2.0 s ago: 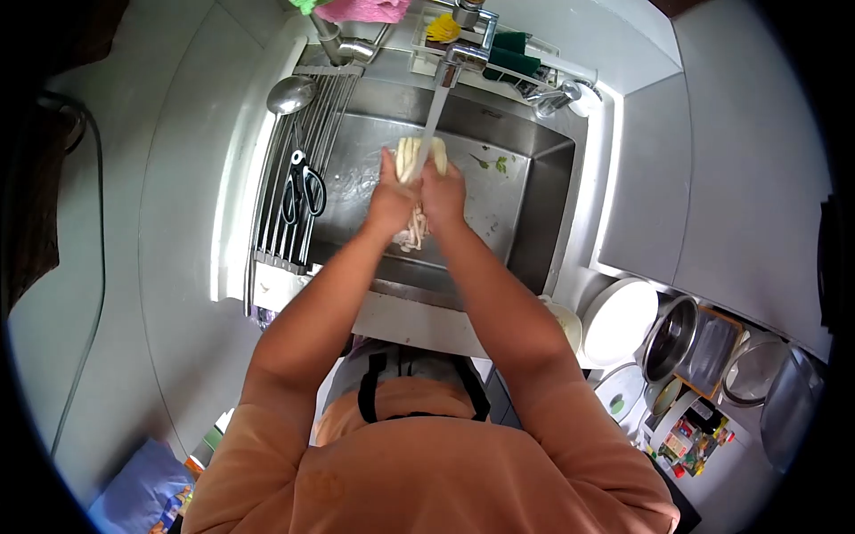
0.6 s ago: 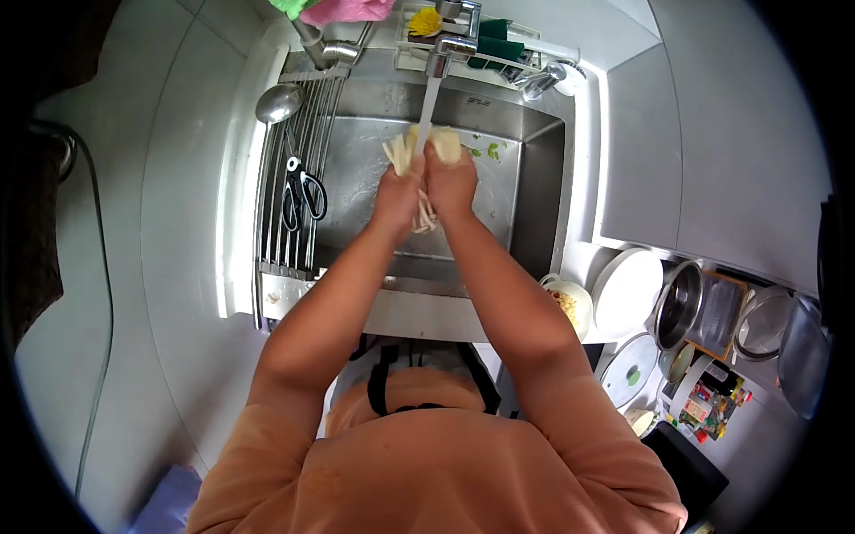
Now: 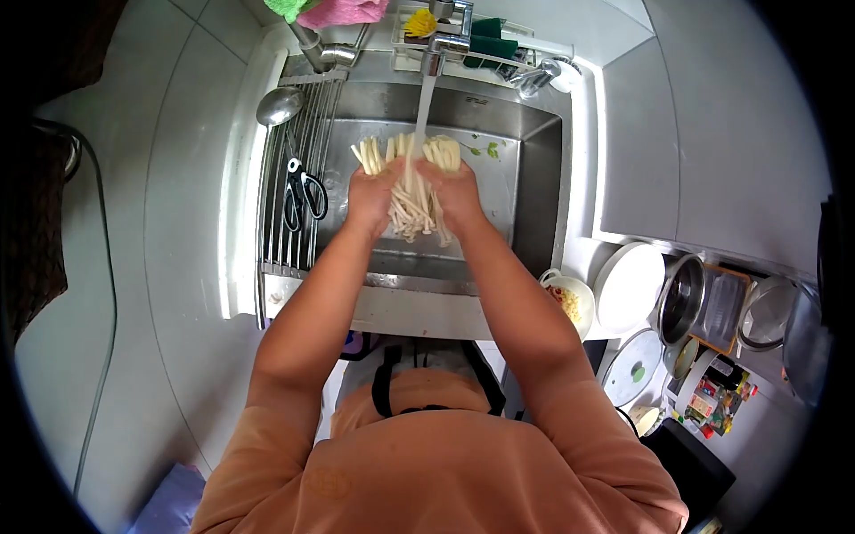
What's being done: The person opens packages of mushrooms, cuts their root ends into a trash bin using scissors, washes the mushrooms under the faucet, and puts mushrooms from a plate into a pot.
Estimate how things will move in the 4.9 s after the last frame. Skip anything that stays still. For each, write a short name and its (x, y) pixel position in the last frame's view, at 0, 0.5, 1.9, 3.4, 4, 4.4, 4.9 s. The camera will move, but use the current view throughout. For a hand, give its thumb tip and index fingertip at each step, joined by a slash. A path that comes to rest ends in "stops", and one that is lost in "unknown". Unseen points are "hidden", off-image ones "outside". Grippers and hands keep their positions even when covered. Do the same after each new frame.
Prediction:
left hand: (397, 158)/(402, 159) (405, 150)/(406, 150) (391, 157)/(396, 153) (406, 153)/(411, 158) (388, 148)/(393, 151) (418, 156)/(422, 163) (397, 158)/(400, 157)
right hand: (415, 163)/(424, 154) (414, 172)/(420, 155) (407, 169)/(414, 158) (409, 164)/(415, 156) (406, 167)/(405, 162) (416, 161)/(424, 160) (409, 162)/(417, 156)

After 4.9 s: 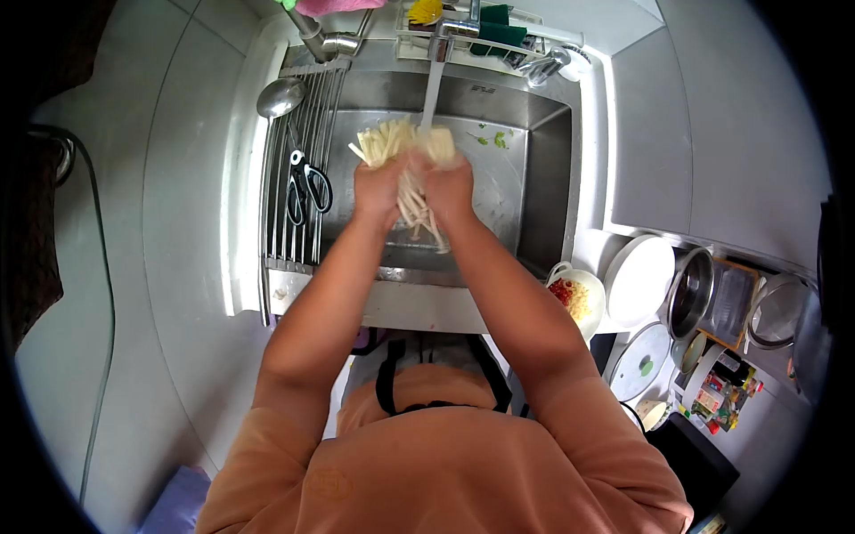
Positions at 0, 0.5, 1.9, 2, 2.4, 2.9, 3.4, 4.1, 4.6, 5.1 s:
bunch of long white mushrooms: (407, 171) (411, 170) (404, 163) (404, 163) (415, 166) (412, 169) (412, 168) (412, 160) (410, 161) (423, 151)
left hand: (403, 149)/(406, 147) (404, 148)/(409, 144) (392, 135)/(405, 140) (405, 138)/(414, 142) (408, 142)/(413, 140) (401, 145)/(405, 145) (401, 142)/(404, 140) (405, 138)/(410, 137) (392, 123)/(416, 137) (417, 108)/(422, 121)
right hand: (415, 153)/(424, 147) (415, 156)/(414, 150) (421, 151)/(422, 141) (425, 151)/(425, 139) (433, 139)/(428, 144) (431, 136)/(422, 145) (433, 138)/(426, 148) (417, 142)/(423, 139) (393, 160)/(399, 137) (420, 129)/(416, 125)

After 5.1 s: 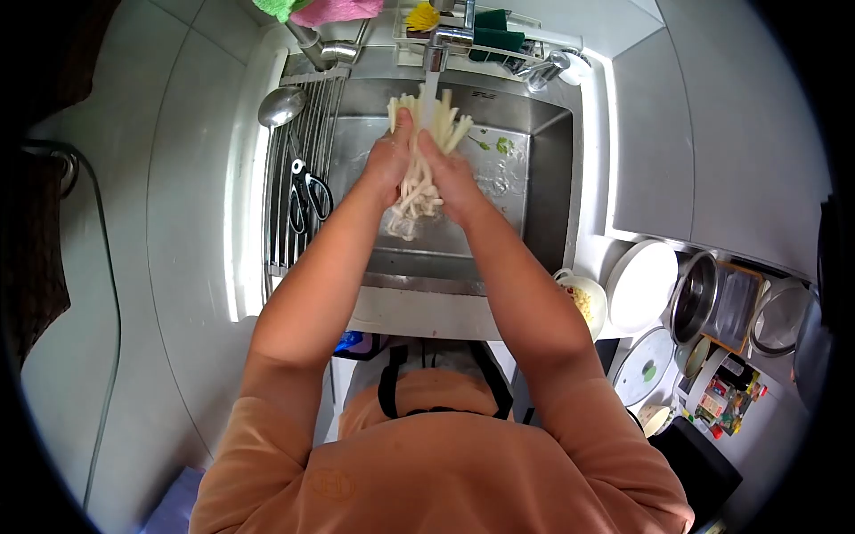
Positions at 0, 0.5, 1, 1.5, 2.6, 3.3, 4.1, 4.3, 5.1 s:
bunch of long white mushrooms: (422, 160) (429, 158) (414, 177) (429, 177) (434, 186) (414, 201) (332, 263) (344, 286) (367, 269)
small clump of white mushrooms: hidden hidden hidden hidden (403, 155) (361, 189) (253, 359) (301, 368) (342, 319)
left hand: (416, 117)/(421, 129) (428, 166)/(412, 127) (401, 155)/(402, 146) (418, 144)/(428, 142) (427, 168)/(427, 165) (382, 179)/(385, 176) (251, 351)/(252, 345) (296, 358)/(299, 355) (345, 321)/(333, 307)
right hand: (418, 138)/(415, 134) (426, 136)/(413, 139) (407, 153)/(398, 159) (429, 155)/(417, 156) (435, 177)/(429, 165) (410, 193)/(411, 172) (318, 253)/(317, 240) (328, 273)/(327, 258) (351, 254)/(353, 242)

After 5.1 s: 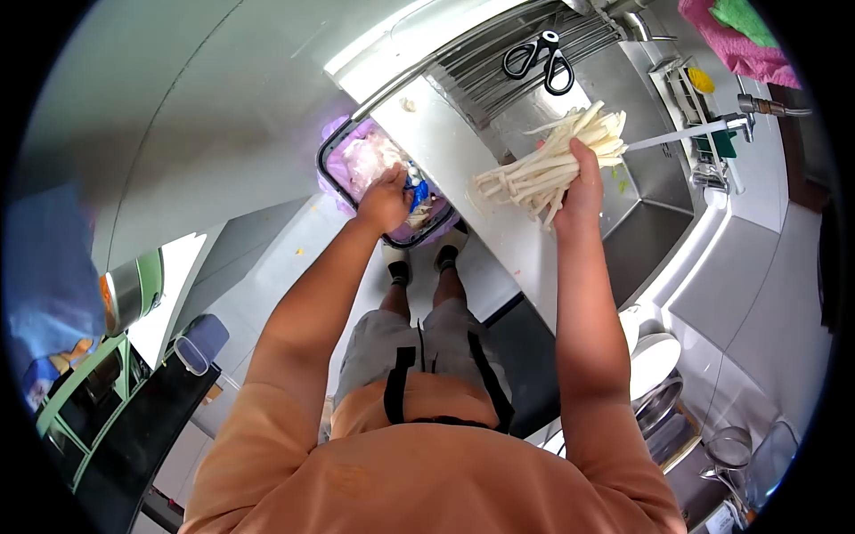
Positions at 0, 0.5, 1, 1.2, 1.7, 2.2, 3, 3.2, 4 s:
bunch of long white mushrooms: (556, 164) (575, 166) (622, 172) (605, 173) (594, 168) (597, 176) (629, 163) (632, 157) (633, 139)
left hand: (406, 192)/(403, 169) (392, 177)/(385, 173) (540, 148)/(543, 134) (539, 244)/(562, 198) (474, 162)/(460, 111) (418, 178)/(407, 148) (639, 117)/(632, 134) (637, 113)/(640, 138) (636, 112)/(623, 120)
right hand: (575, 140)/(558, 133) (599, 148)/(577, 139) (641, 157)/(622, 149) (620, 156)/(609, 148) (611, 149)/(597, 145) (613, 159)/(600, 153) (647, 146)/(633, 139) (648, 130)/(638, 127) (647, 117)/(626, 116)

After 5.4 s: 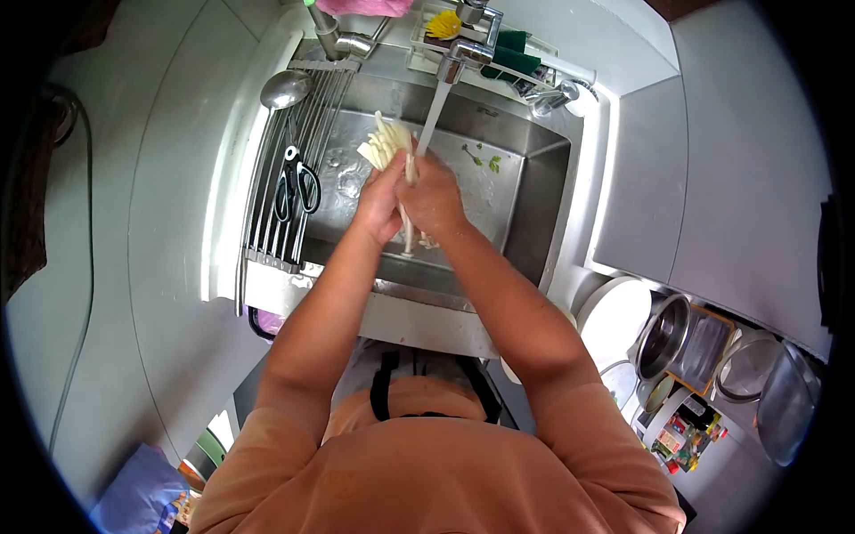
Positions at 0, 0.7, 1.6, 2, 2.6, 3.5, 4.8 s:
bunch of long white mushrooms: (398, 174) (399, 174) (367, 158) (413, 155) (438, 164) (544, 150) (614, 345)
left hand: (390, 150)/(412, 147) (391, 143)/(404, 155) (331, 144)/(385, 130) (401, 117)/(424, 128) (385, 114)/(452, 135) (533, 130)/(530, 136) (643, 348)/(622, 334)
right hand: (399, 180)/(412, 141) (394, 176)/(399, 170) (366, 166)/(397, 142) (406, 147)/(408, 139) (420, 153)/(421, 138) (536, 138)/(533, 128) (629, 338)/(624, 323)

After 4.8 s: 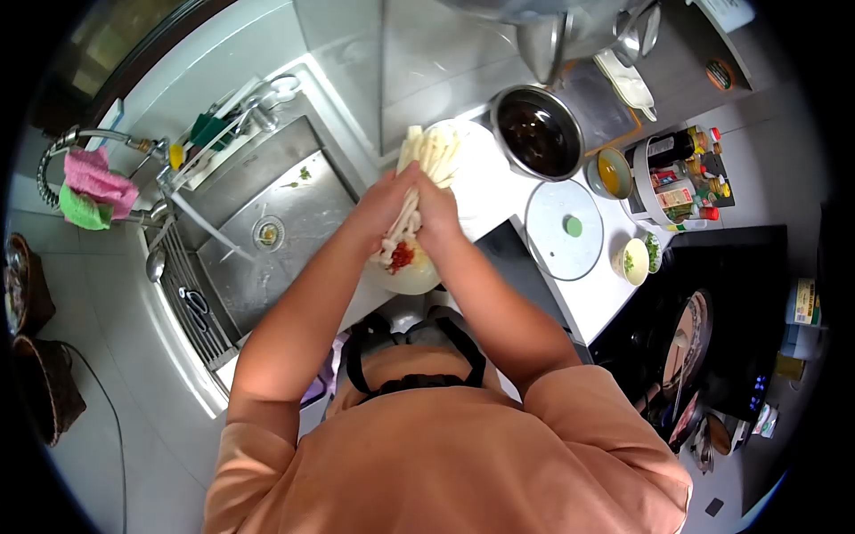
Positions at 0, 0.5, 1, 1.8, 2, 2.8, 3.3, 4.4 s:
bunch of long white mushrooms: (417, 187) (458, 161) (465, 165) (453, 169) stops
left hand: (415, 163)/(418, 173) (467, 160)/(441, 142) (463, 192)/(462, 171) (224, 211)/(236, 207) (210, 228)/(220, 216) (195, 241)/(207, 227) (184, 242)/(200, 225) (231, 228)/(223, 223)
right hand: (413, 170)/(410, 166) (457, 163)/(467, 147) (487, 181)/(480, 161) (225, 229)/(226, 232) (211, 224)/(215, 236) (184, 250)/(182, 254) (192, 223)/(198, 240) (264, 190)/(263, 188)

